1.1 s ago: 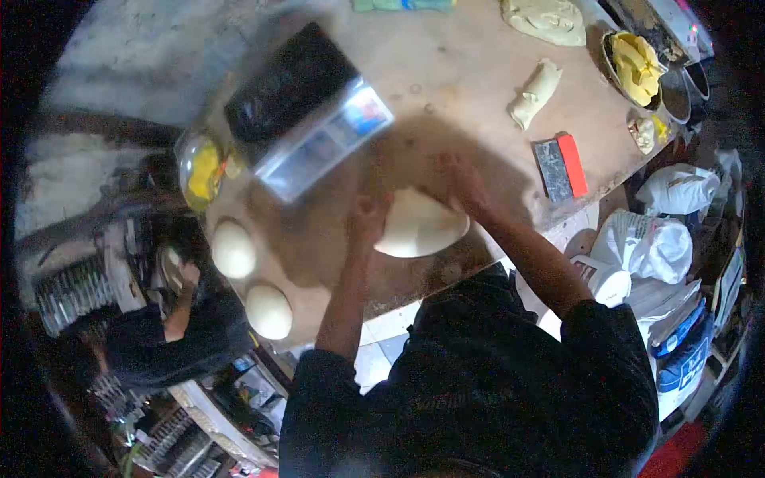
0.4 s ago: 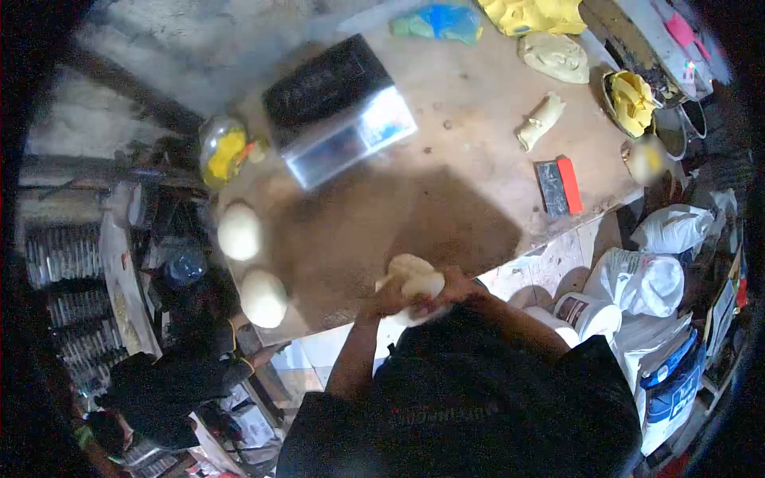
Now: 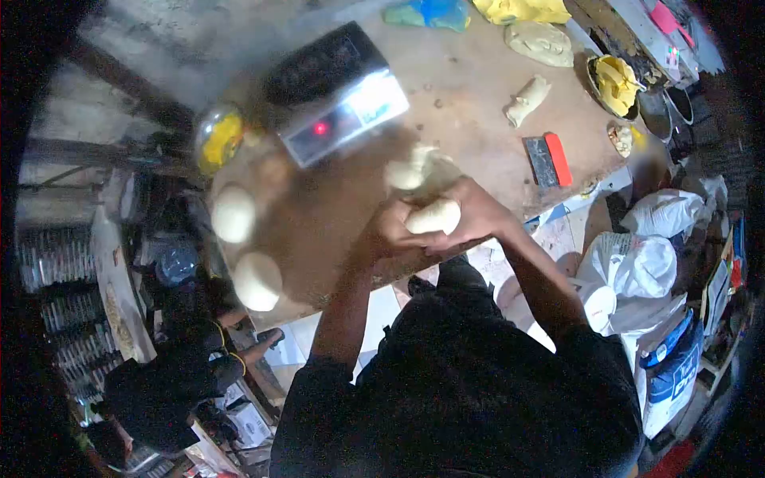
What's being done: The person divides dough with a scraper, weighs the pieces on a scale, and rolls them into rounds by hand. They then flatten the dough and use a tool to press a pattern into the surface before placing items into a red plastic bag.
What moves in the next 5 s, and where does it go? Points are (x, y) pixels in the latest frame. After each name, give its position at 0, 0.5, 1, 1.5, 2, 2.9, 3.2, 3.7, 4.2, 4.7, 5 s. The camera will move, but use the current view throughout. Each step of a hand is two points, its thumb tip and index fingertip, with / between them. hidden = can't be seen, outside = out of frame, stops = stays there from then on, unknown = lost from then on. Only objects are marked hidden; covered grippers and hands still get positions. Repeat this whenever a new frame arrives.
smooth round dough ball: (428, 203) (433, 154) (424, 176) (409, 220) (403, 237) (272, 218) (232, 219) stops
large wrinkled dough piece: (539, 43) (539, 43) (539, 43) (539, 43) (539, 43) (539, 43) (539, 43) (539, 43) (543, 34) (483, 102) (424, 205)
left hand: (443, 239)/(439, 218) (426, 118)/(417, 117) (426, 165)/(413, 128) (414, 213)/(391, 182) (401, 237)/(372, 215) (259, 233)/(264, 223) (223, 245)/(214, 248) (334, 213)/(320, 205) (365, 192)/(350, 183) (391, 239)/(381, 229) (375, 261)/(365, 255)
right hand: (438, 246)/(425, 212) (428, 118)/(429, 112) (442, 140)/(439, 139) (407, 187)/(410, 175) (376, 222)/(366, 208) (264, 174)/(272, 178) (254, 200)/(256, 189) (562, 67)/(560, 66) (555, 35)/(545, 30) (513, 150)/(495, 138) (443, 199)/(424, 201)

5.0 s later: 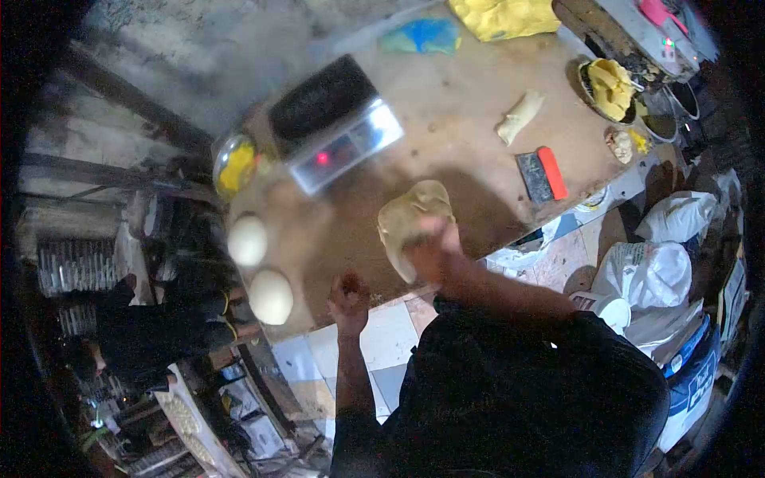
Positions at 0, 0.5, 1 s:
large wrinkled dough piece: (414, 227) (419, 187) (416, 270)
left hand: (367, 280)/(359, 274) (449, 181)/(437, 150) (444, 300)/(426, 276)
right hand: (429, 221)/(413, 224) (475, 198)/(477, 180) (433, 293)/(423, 267)

